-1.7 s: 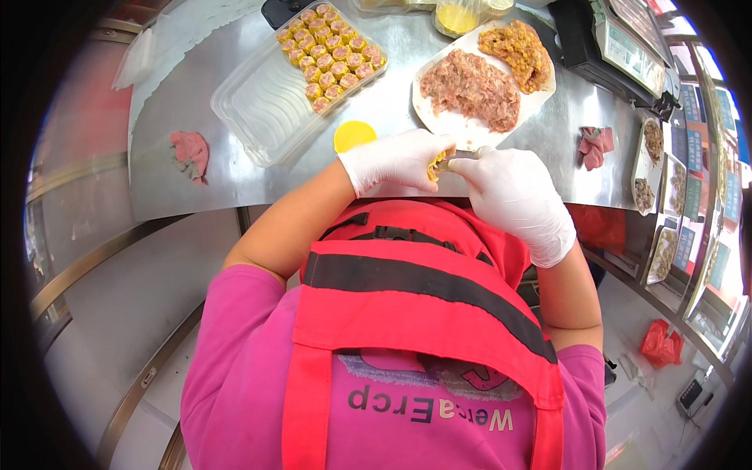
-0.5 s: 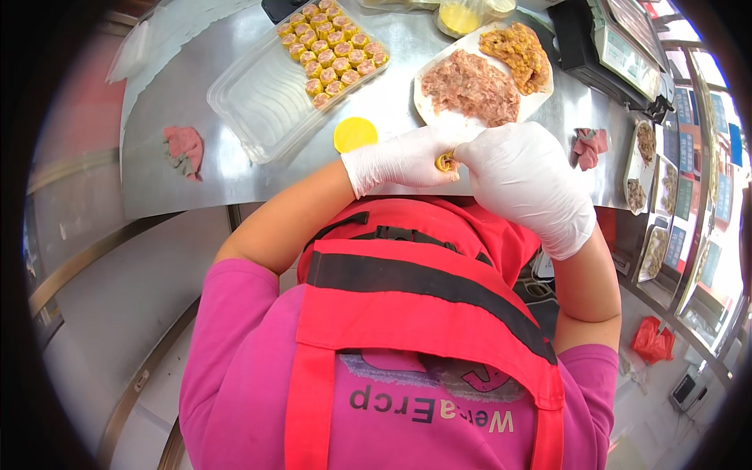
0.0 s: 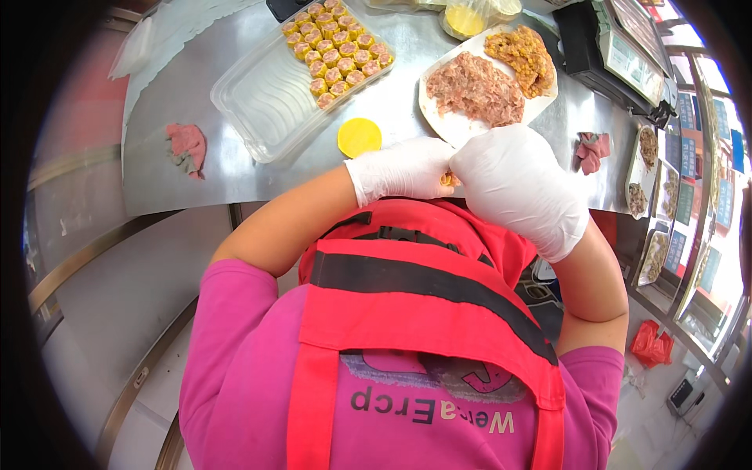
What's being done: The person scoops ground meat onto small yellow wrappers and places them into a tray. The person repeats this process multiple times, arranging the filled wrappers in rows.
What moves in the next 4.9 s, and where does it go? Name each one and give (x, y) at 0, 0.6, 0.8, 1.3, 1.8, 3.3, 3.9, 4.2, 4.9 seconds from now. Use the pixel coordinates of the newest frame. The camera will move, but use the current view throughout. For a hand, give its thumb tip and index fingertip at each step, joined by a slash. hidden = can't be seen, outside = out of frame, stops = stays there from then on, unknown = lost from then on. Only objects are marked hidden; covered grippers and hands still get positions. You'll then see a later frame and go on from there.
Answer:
yellow-wrapped meat dumpling: (450, 179) (435, 117) (444, 117) (445, 124) (434, 130) (423, 139) (418, 128) (420, 122) (415, 148)
small metal spatula with wooden handle: (471, 153) (488, 144) (481, 148) (478, 148) (485, 151) (457, 157) (450, 148) (479, 149) (455, 154)
left hand: (456, 193)/(467, 169) (460, 130)/(448, 112) (478, 137)/(463, 119) (477, 150)/(462, 131) (460, 152)/(464, 128) (444, 154)/(438, 143) (445, 148)/(440, 131) (448, 144)/(452, 111) (437, 165)/(449, 146)
right hand: (476, 178)/(475, 173) (514, 172)/(504, 145) (507, 178)/(495, 150) (498, 177)/(491, 152) (503, 174)/(495, 151) (475, 173)/(461, 155) (473, 173)/(460, 153) (494, 169)/(484, 146) (486, 169)/(472, 149)

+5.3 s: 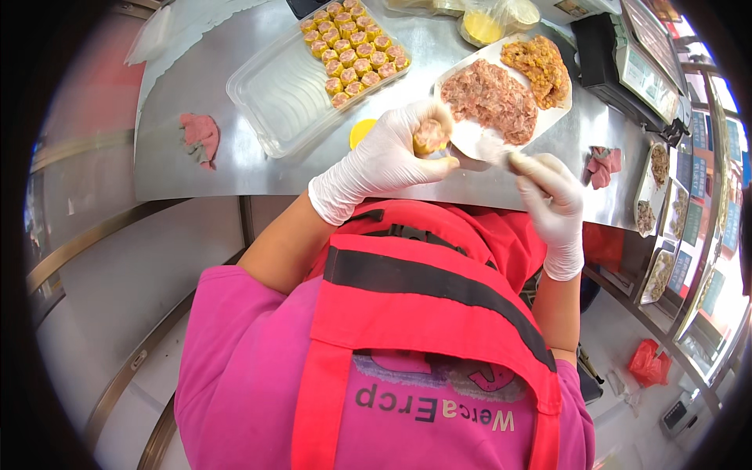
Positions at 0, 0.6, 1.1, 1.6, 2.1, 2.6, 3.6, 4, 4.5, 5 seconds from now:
yellow-wrapped meat dumpling: (429, 135) (428, 125) (427, 117) (427, 128) (429, 124) (422, 131) (411, 125) (342, 92) (319, 73) (321, 77)
small metal spatula with wooden handle: (504, 157) (457, 147) (489, 143) (457, 140) (496, 150) (453, 142) (465, 146) (477, 153) (481, 162) (479, 166)
left hand: (448, 161)/(450, 142) (453, 154)/(451, 141) (449, 139)/(454, 99) (454, 143)/(451, 127) (457, 143)/(456, 97) (451, 142)/(445, 130) (440, 136)/(438, 122) (364, 97)/(363, 97) (318, 81)/(318, 67) (320, 86)/(323, 68)
right hand: (520, 179)/(513, 156) (481, 169)/(468, 148) (499, 169)/(495, 139) (477, 161)/(467, 140) (506, 172)/(500, 148) (472, 166)/(462, 142) (481, 166)/(472, 145) (488, 168)/(481, 148) (492, 180)/(487, 161) (492, 183)/(487, 164)

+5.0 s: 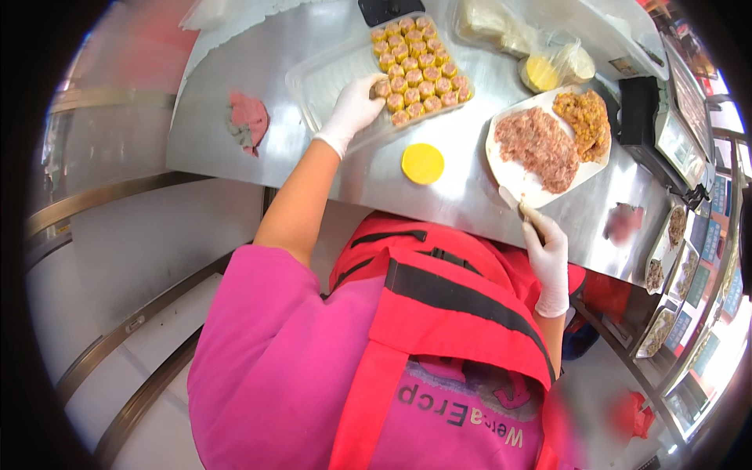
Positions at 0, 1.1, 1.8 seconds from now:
small metal spatula with wooden handle: (518, 208) (520, 216) (560, 255)
left hand: (379, 98)/(384, 81) (433, 179)/(430, 176) (431, 179)/(429, 179)
right hand: (527, 225)/(526, 207) (528, 232)/(528, 215) (553, 254)/(547, 251)

